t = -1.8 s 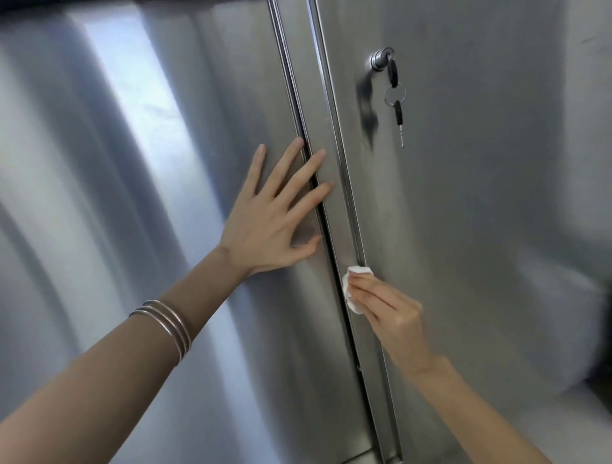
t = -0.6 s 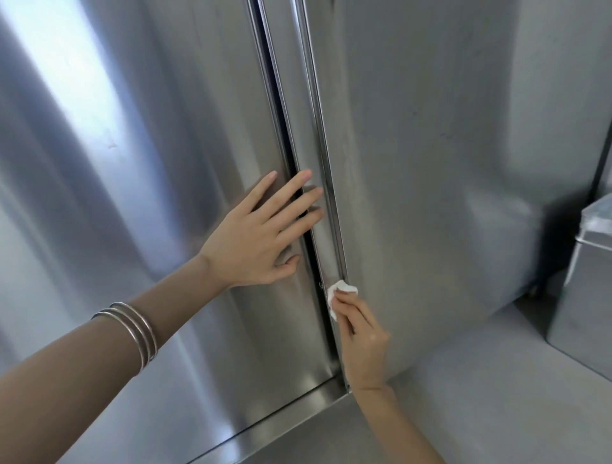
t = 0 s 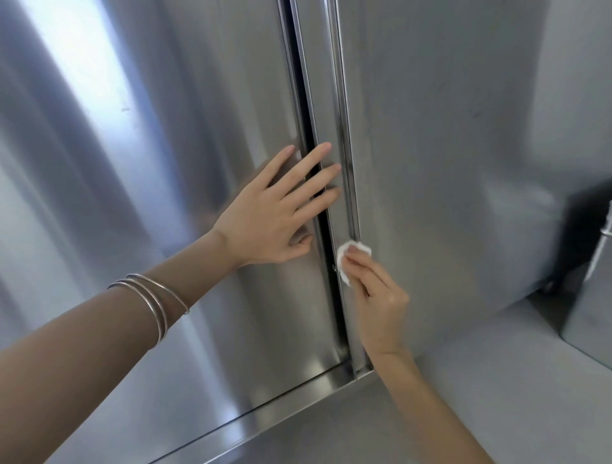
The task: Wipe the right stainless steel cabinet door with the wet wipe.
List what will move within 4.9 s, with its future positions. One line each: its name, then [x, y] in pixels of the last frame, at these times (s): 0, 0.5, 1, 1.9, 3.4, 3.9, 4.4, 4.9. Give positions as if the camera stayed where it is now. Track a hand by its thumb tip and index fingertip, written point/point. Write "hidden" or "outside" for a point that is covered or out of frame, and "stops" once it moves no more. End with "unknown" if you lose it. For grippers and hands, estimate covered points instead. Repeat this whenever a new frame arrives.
white wet wipe: [351, 260] [356, 301] [361, 337] [359, 328] [360, 206] [469, 121] [443, 92] [528, 6]
stainless steel sliding cabinet door with lock: [469, 105] [469, 105] [469, 105] [469, 105] [413, 103] [330, 153] [277, 162] [251, 146]
left hand: [311, 222]/[330, 179] [313, 240]/[339, 198] [314, 241]/[335, 203] [308, 242]/[334, 207] [201, 256]/[209, 229] [333, 172]/[345, 101] [266, 171]/[281, 113] [441, 18]/outside
right hand: [349, 265]/[346, 256] [357, 303]/[355, 294] [359, 340]/[358, 325] [356, 333]/[354, 326] [366, 204]/[355, 192] [472, 119]/[464, 98] [445, 93]/[433, 75] [531, 2]/outside

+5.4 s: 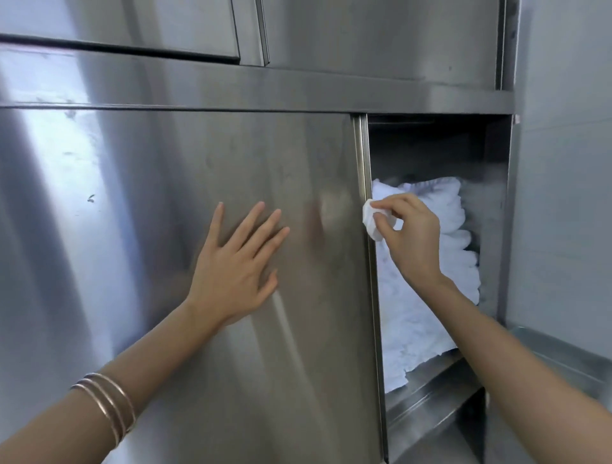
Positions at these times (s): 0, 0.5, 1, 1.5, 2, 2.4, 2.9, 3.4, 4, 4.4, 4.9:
white wet wipe: [376, 219] [360, 155] [353, 144] [353, 141] [360, 157] [360, 152] [343, 144] [341, 151] [336, 208] [338, 251] [339, 314]
stainless steel sliding cabinet door with lock: [177, 330] [198, 297] [178, 313] stops
left hand: [274, 264]/[279, 223] [330, 205]/[324, 155] [323, 203]/[323, 155] [324, 204]/[322, 156] [323, 205]/[321, 153] [314, 210]/[311, 156] [309, 211]/[306, 157] [306, 211]/[304, 155] [315, 282]/[313, 230] [316, 286]/[310, 235] [313, 370]/[312, 320]
right hand: [380, 214]/[372, 205] [362, 153]/[360, 145] [351, 149]/[352, 129] [352, 147]/[353, 133] [349, 180]/[348, 153] [340, 175]/[346, 141] [344, 156]/[344, 137] [340, 158]/[340, 143] [336, 213]/[336, 202] [344, 248]/[338, 249] [338, 330]/[338, 313]

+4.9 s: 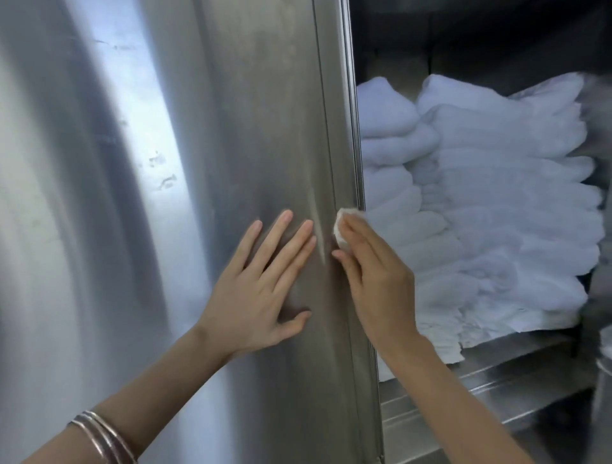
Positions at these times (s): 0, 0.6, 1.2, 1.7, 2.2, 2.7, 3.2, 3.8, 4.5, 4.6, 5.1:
white wet wipe: [346, 227] [361, 307] [376, 335] [377, 350] [377, 363] [380, 384] [385, 452] [385, 460] [368, 303] [368, 316] [367, 279]
left hand: [306, 301]/[306, 230] [312, 297]/[311, 226] [326, 292]/[328, 224] [325, 307]/[334, 243] [330, 389]/[355, 336] [331, 386]/[354, 334] [332, 383]/[355, 333] [332, 385]/[354, 334] [312, 334]/[318, 266] [308, 330]/[314, 259] [307, 345]/[315, 263]
right hand: [343, 249]/[345, 224] [358, 328]/[355, 302] [378, 351]/[372, 332] [381, 353]/[376, 346] [380, 368]/[378, 360] [382, 393]/[378, 385] outside/[385, 463] outside [373, 316]/[372, 301] [369, 341]/[371, 314] [356, 307]/[365, 274]

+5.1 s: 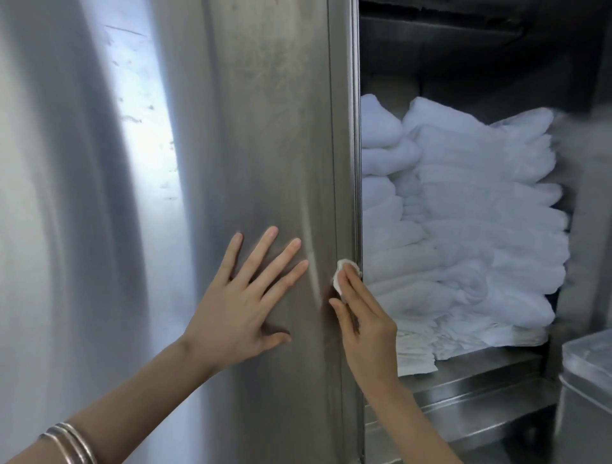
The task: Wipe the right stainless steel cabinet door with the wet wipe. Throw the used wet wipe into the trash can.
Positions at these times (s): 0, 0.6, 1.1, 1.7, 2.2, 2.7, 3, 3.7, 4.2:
white wet wipe: [344, 276] [354, 200] [455, 239] outside outside outside outside outside outside
stainless steel sliding cabinet door with lock: [134, 220] [147, 218] [230, 192] [347, 193] [422, 199] [469, 190] [409, 163] stops
left hand: [283, 337]/[297, 257] [256, 314]/[269, 233] [314, 306]/[338, 227] [420, 282]/[443, 213] [501, 266]/[527, 199] [541, 261]/[565, 195] [560, 252]/[564, 201] outside outside
right hand: [332, 302]/[343, 270] [349, 221]/[353, 193] [462, 258]/[454, 233] outside/[608, 258] outside outside outside outside outside

